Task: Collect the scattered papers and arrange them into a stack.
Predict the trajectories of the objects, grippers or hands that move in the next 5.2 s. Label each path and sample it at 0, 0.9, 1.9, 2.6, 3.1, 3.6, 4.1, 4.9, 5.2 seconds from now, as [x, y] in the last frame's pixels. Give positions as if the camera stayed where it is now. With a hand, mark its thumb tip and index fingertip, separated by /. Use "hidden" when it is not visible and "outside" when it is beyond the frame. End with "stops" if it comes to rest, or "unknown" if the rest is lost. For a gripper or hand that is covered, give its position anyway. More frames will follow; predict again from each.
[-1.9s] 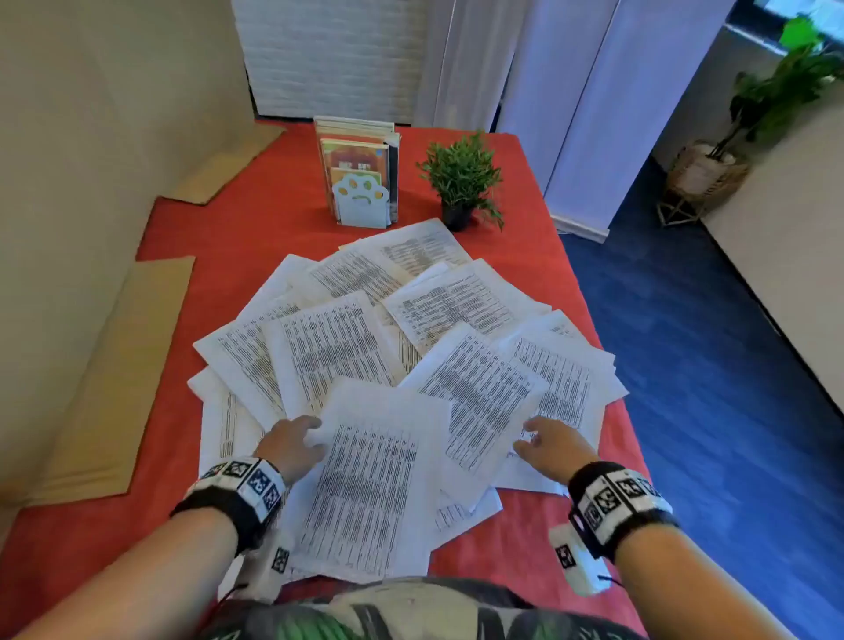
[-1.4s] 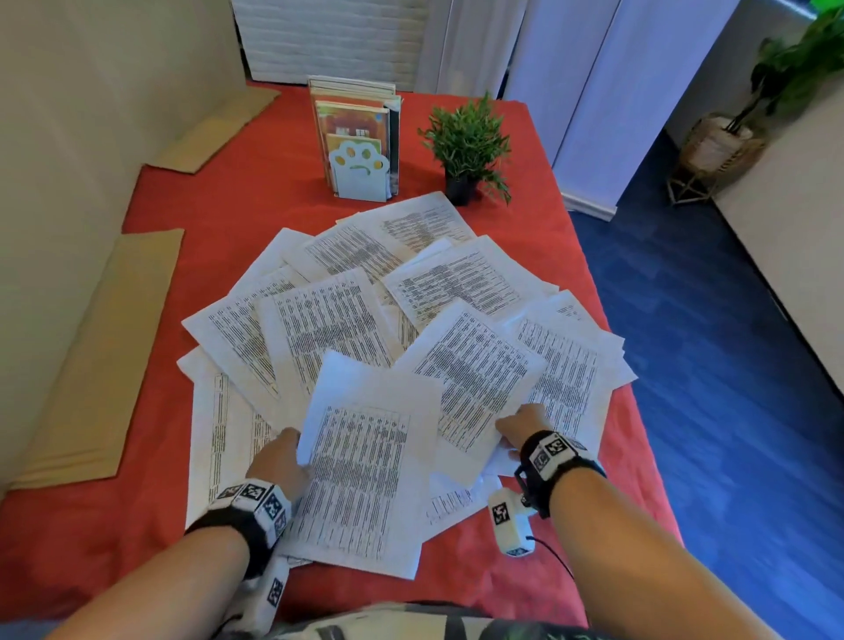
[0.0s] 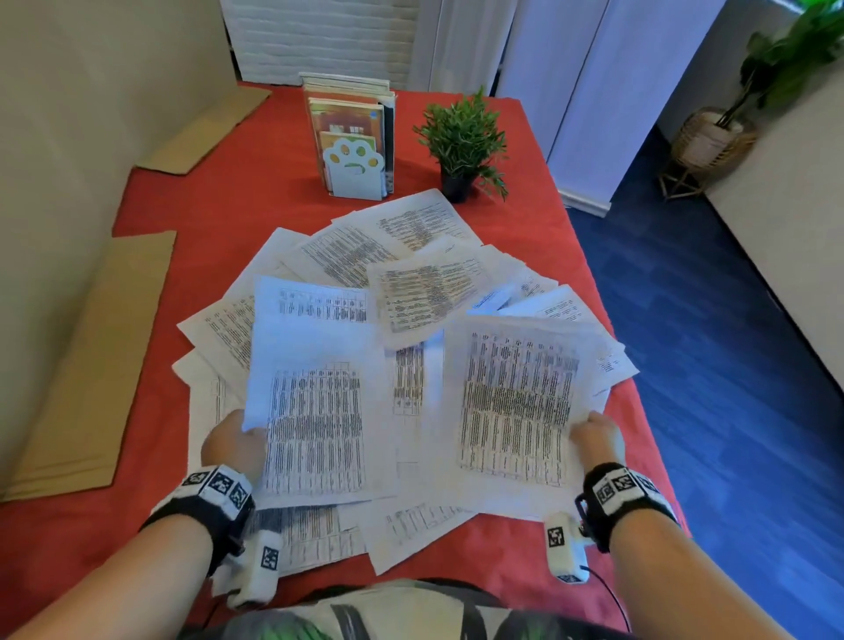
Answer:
first stack of printed papers: [320, 402] [324, 425] [367, 416] [370, 427] [366, 444] [392, 434] [393, 431] [394, 442] [395, 435]
left hand: [250, 431]/[256, 437] [260, 440]/[241, 405] [311, 425]/[313, 416] [320, 429]/[310, 413] [330, 439]/[295, 413] [304, 429]/[306, 416] [346, 429]/[324, 394] [268, 442]/[229, 397] [275, 411]/[273, 409]
right hand: [579, 434]/[569, 430] [524, 420]/[513, 412] [555, 400]/[551, 382] [580, 394]/[569, 352] [513, 370]/[513, 326] [482, 425]/[470, 396] [448, 441]/[446, 407] [441, 440]/[454, 433] [440, 422]/[451, 422]

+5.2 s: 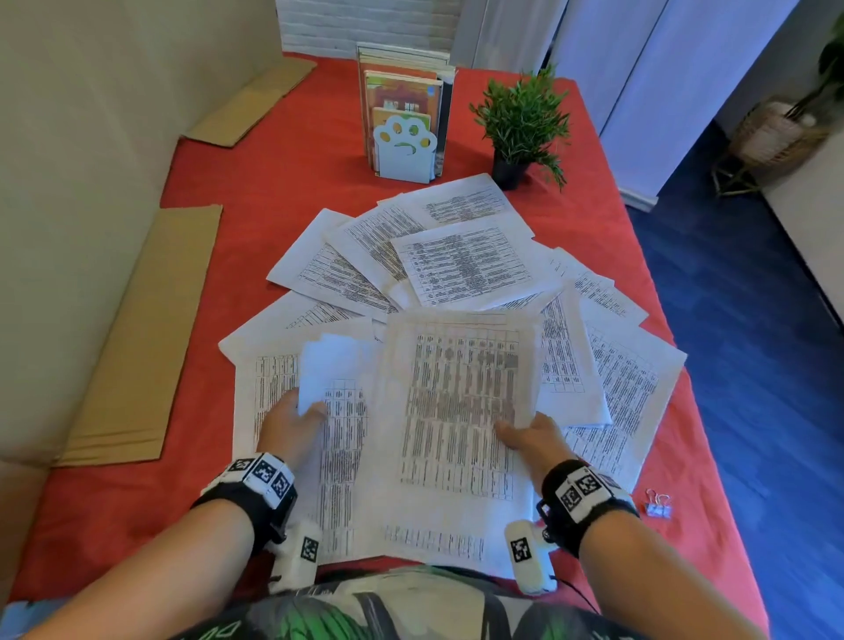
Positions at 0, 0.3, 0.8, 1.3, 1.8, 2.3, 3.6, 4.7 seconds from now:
first stack of printed papers: [442, 433] [401, 442] [406, 444] [392, 401] [422, 281] [415, 343] [434, 344] [544, 256]
left hand: [322, 399]/[318, 396] [352, 428]/[326, 403] [371, 424]/[348, 396] [353, 370]/[355, 328] [360, 290]/[350, 245] [378, 345]/[368, 316] [347, 279]/[347, 274] [300, 405]/[303, 409]
right hand: [489, 423]/[498, 423] [460, 423]/[459, 402] [486, 448]/[466, 438] [476, 439]/[478, 393] [478, 366]/[475, 335] [483, 354]/[481, 350] [473, 363]/[469, 358] [562, 315]/[556, 317]

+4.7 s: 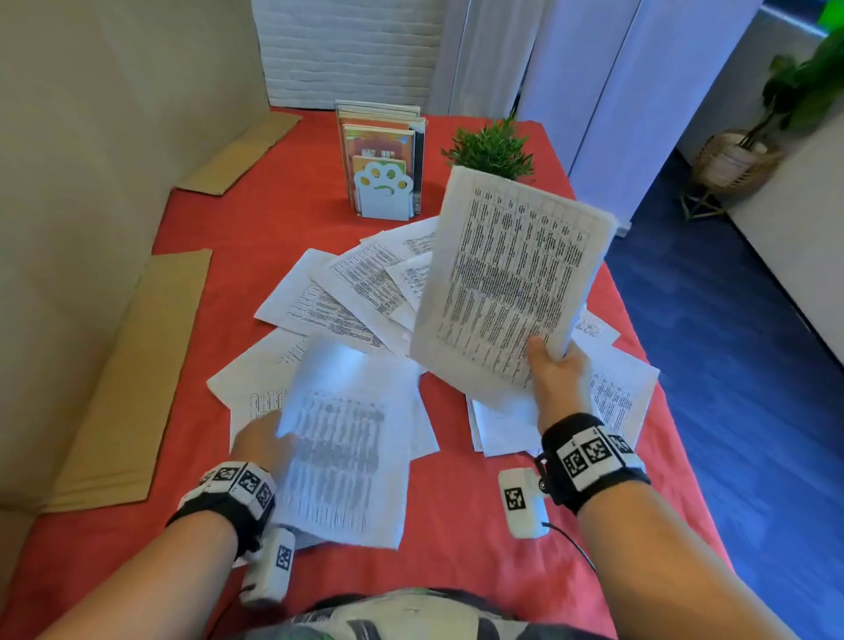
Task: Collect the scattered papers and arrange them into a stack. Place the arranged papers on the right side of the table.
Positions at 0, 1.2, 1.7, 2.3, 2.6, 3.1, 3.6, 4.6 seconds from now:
first stack of printed papers: [508, 284] [421, 359] [394, 366] [344, 398] [321, 388] [338, 372] [413, 356] [567, 352]
second stack of printed papers: [389, 310] [389, 310] [389, 310] [455, 310] [418, 310] [420, 326] [325, 343] [385, 377]
left hand: [287, 438]/[289, 441] [371, 384]/[370, 387] [335, 387]/[343, 383] [302, 424]/[306, 438] [285, 420]/[287, 423] [301, 399]/[304, 402] [401, 361]/[396, 361] [331, 449]/[346, 417]
right hand: [529, 337]/[523, 339] [465, 400]/[463, 376] [527, 380]/[533, 363] [564, 393]/[568, 357] [515, 392]/[504, 355] [466, 406]/[451, 375] [455, 399]/[448, 385] [487, 405]/[504, 379]

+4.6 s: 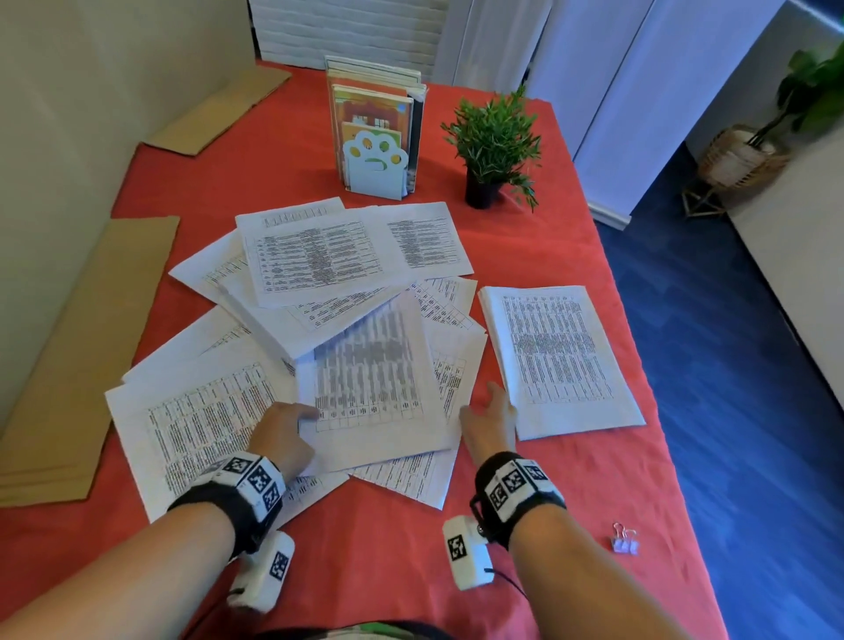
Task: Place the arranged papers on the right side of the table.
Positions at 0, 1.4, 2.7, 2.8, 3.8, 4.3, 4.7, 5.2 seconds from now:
second stack of printed papers: [363, 376] [349, 435] [301, 353] [296, 352] [328, 459] [392, 434] [406, 435] [389, 425]
left hand: [298, 452]/[318, 415] [242, 410]/[251, 409] [243, 345]/[223, 347] [241, 335]/[230, 346] [261, 445]/[258, 437] [265, 377]/[243, 371] [298, 413]/[257, 398] [260, 415]/[256, 386]
right hand: [473, 411]/[493, 383] [423, 419]/[417, 410] [433, 355]/[411, 312] [430, 361]/[404, 318] [440, 444]/[443, 393] [449, 436]/[447, 425] [457, 443]/[460, 424] [453, 425]/[447, 420]

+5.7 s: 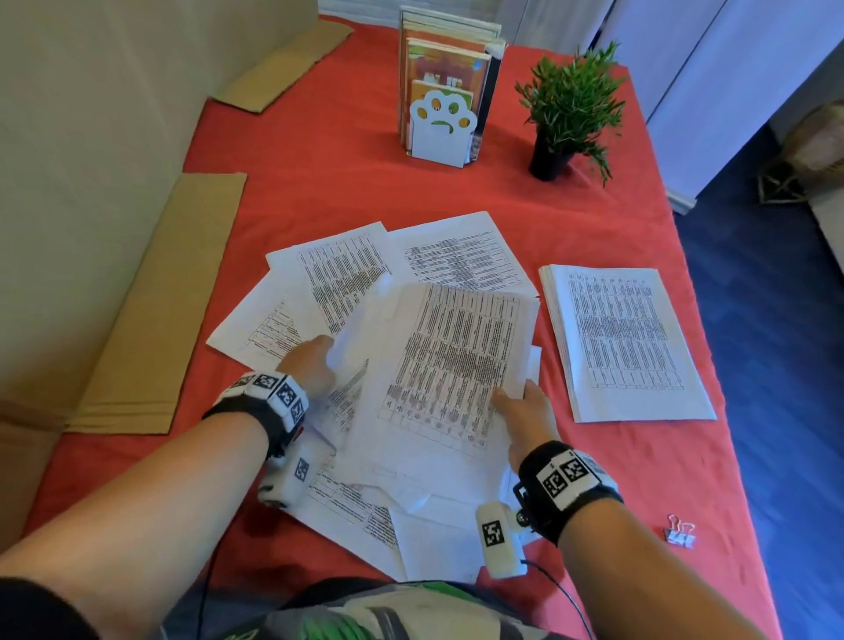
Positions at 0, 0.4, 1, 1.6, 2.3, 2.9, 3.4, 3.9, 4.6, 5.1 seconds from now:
second stack of printed papers: [442, 389] [430, 400] [375, 361] [344, 348] [366, 353] [414, 355] [395, 376] [336, 337] [279, 314] [386, 297]
left hand: [325, 367]/[329, 340] [377, 403]/[364, 395] [317, 402]/[315, 384] [281, 399]/[286, 373] [297, 407]/[310, 372] [336, 384]/[341, 360] [328, 402]/[330, 378] [275, 388]/[272, 369] [232, 372]/[222, 350] [309, 402]/[300, 387]
right hand: [494, 394]/[493, 383] [490, 403]/[485, 389] [519, 424]/[518, 418] [583, 382]/[583, 380] [551, 336]/[552, 315] [500, 354]/[501, 360] [537, 422]/[562, 382] [502, 412]/[501, 417] [494, 419]/[488, 416] [490, 351]/[488, 349]

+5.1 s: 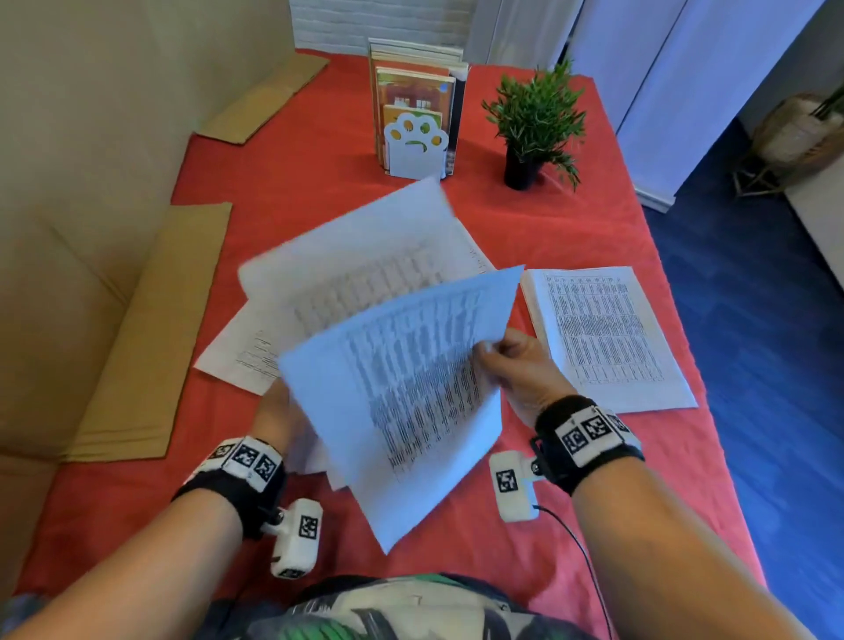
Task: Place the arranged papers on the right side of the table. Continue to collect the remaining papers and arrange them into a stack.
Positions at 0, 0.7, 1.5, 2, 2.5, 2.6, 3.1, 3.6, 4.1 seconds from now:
second stack of printed papers: [369, 310] [443, 370] [435, 387] [377, 407] [370, 450] [370, 451] [308, 393] [296, 348] [391, 405]
printed sheet of paper: [437, 276] [437, 276] [437, 276] [437, 276] [404, 279] [414, 279] [479, 318] [469, 404] hidden
left hand: [300, 417]/[291, 403] [331, 380]/[324, 383] [306, 428]/[300, 410] [318, 424]/[272, 378] [308, 453]/[291, 410] [307, 460]/[296, 421] [240, 430]/[224, 411] [240, 384]/[231, 366] [323, 418]/[330, 388]
right hand: [468, 354]/[466, 352] [491, 375]/[503, 360] [498, 389]/[496, 386] [449, 368]/[440, 366] [456, 344]/[457, 324] [457, 343]/[454, 331] [540, 347]/[515, 318] [530, 403]/[499, 396] [486, 385]/[481, 375]

